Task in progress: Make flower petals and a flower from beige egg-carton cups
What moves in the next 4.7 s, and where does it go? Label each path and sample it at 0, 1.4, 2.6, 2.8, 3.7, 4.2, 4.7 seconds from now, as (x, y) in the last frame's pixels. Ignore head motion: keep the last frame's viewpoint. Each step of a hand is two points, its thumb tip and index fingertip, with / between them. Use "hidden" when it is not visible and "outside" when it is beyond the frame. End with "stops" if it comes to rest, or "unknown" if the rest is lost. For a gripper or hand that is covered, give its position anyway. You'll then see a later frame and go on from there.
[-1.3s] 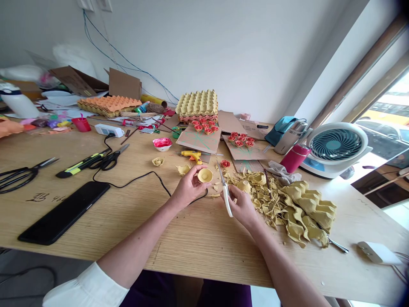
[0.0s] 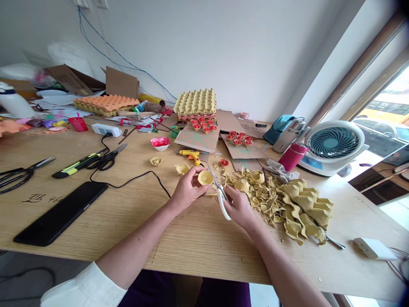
left hand: (213, 187)/(206, 173) (207, 180)/(207, 170) (213, 186)/(211, 171) (210, 183)/(207, 170) (207, 182)/(213, 177) stops
right hand: (218, 197)/(227, 203) (229, 187)/(220, 203) (217, 195)/(219, 204) (216, 197)/(219, 204) (219, 199)/(225, 200) stops

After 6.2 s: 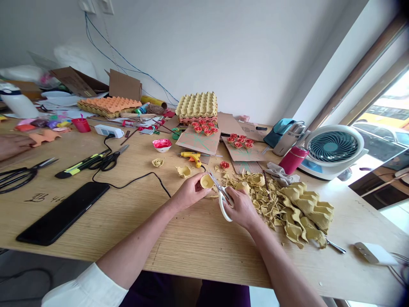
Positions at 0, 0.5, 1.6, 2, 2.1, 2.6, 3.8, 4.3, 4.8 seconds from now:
white-handled scissors: (220, 194) (226, 193) (225, 194) (224, 195) (224, 195) (225, 196) (227, 189) (228, 189) (238, 184)
beige egg-carton cup: (206, 182) (206, 180) (208, 178) (209, 179) (209, 179) (209, 180) (207, 178) (204, 181) (178, 173)
left hand: (211, 190)/(214, 179) (211, 188)/(211, 173) (211, 183)/(210, 180) (212, 183)/(211, 185) (211, 183)/(211, 185) (211, 184)/(212, 186) (212, 185)/(211, 170) (211, 188)/(210, 176) (182, 177)/(181, 168)
right hand: (221, 200)/(227, 203) (221, 196)/(225, 205) (220, 198)/(222, 207) (219, 200)/(223, 206) (219, 200)/(223, 206) (219, 200)/(226, 207) (222, 193)/(227, 202) (221, 194)/(226, 202) (234, 185)/(233, 195)

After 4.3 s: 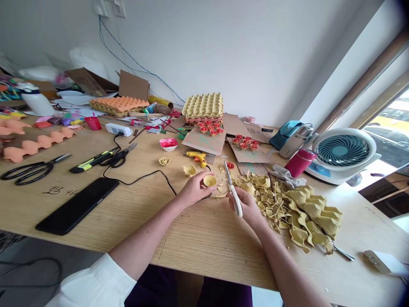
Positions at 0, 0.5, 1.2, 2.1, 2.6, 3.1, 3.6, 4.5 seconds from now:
white-handled scissors: (233, 189) (244, 185) (238, 187) (244, 186) (241, 187) (240, 188) (239, 184) (236, 183)
beige egg-carton cup: (210, 181) (184, 172) (184, 183) (183, 180) stops
beige egg-carton cup: (189, 171) (189, 171) (189, 171) (189, 171) (189, 171) (191, 171) (217, 180) (220, 195)
left hand: (216, 187)/(216, 175) (188, 175)/(187, 167) (184, 190)/(186, 180) (188, 181)/(185, 176) (183, 185)/(182, 177) (189, 178)/(192, 171) (210, 184)/(209, 183) (219, 192)/(220, 194)
right hand: (227, 194)/(231, 202) (240, 186)/(238, 195) (233, 189)/(235, 199) (239, 189)/(237, 195) (236, 190)/(234, 196) (234, 191)/(233, 196) (229, 191)/(230, 189) (224, 199)/(227, 186)

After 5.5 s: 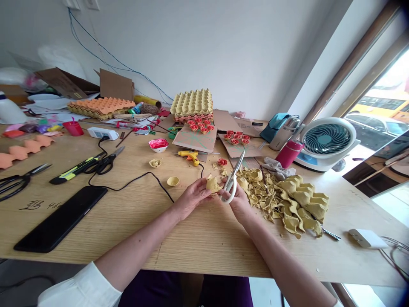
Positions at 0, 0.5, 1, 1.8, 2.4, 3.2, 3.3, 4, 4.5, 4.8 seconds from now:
white-handled scissors: (233, 179) (223, 189) (217, 193) (220, 191) (217, 192) stops
beige egg-carton cup: (213, 184) (205, 180) (203, 180) (201, 175) (203, 180) (203, 182) (203, 183) (202, 182) (204, 184) (205, 184)
left hand: (214, 191)/(213, 184) (207, 186)/(202, 177) (207, 186)/(202, 177) (206, 185)/(197, 173) (208, 189)/(201, 174) (209, 190)/(200, 176) (208, 191)/(200, 176) (208, 191)/(200, 176) (209, 193)/(200, 180) (209, 194)/(201, 181)
right hand: (220, 191)/(223, 183) (218, 196)/(225, 194) (216, 202)/(220, 195) (219, 196)/(222, 193) (216, 198)/(220, 195) (214, 199)/(219, 195) (215, 199)/(220, 196) (218, 199)/(223, 201) stops

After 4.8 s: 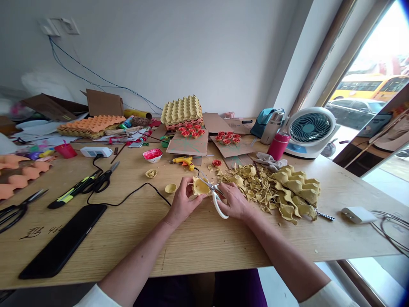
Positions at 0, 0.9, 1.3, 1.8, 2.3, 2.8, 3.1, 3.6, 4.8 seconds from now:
beige egg-carton cup: (201, 187) (201, 186) (200, 183) (196, 180) (197, 180) (201, 184) (201, 184) (198, 182) (198, 181)
left hand: (206, 195)/(197, 184) (204, 194)/(199, 182) (202, 191)/(198, 178) (199, 188)/(196, 178) (194, 184)/(195, 180) (199, 187)/(201, 184) (199, 188)/(201, 184) (197, 186)/(198, 180) (200, 187)/(198, 179)

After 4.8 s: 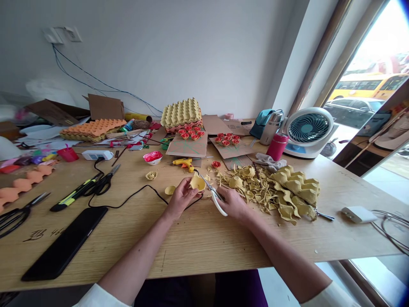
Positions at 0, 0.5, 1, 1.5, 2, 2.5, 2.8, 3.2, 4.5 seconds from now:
beige egg-carton cup: (197, 182) (194, 181) (193, 179) (198, 185) (201, 187) (199, 186) (197, 184) (201, 189) (203, 189)
left hand: (199, 189)/(197, 181) (199, 188)/(197, 183) (196, 186)/(195, 180) (202, 192)/(199, 183) (204, 195)/(200, 183) (201, 193)/(201, 183) (198, 190)/(197, 181) (203, 196)/(200, 186) (203, 195)/(202, 185)

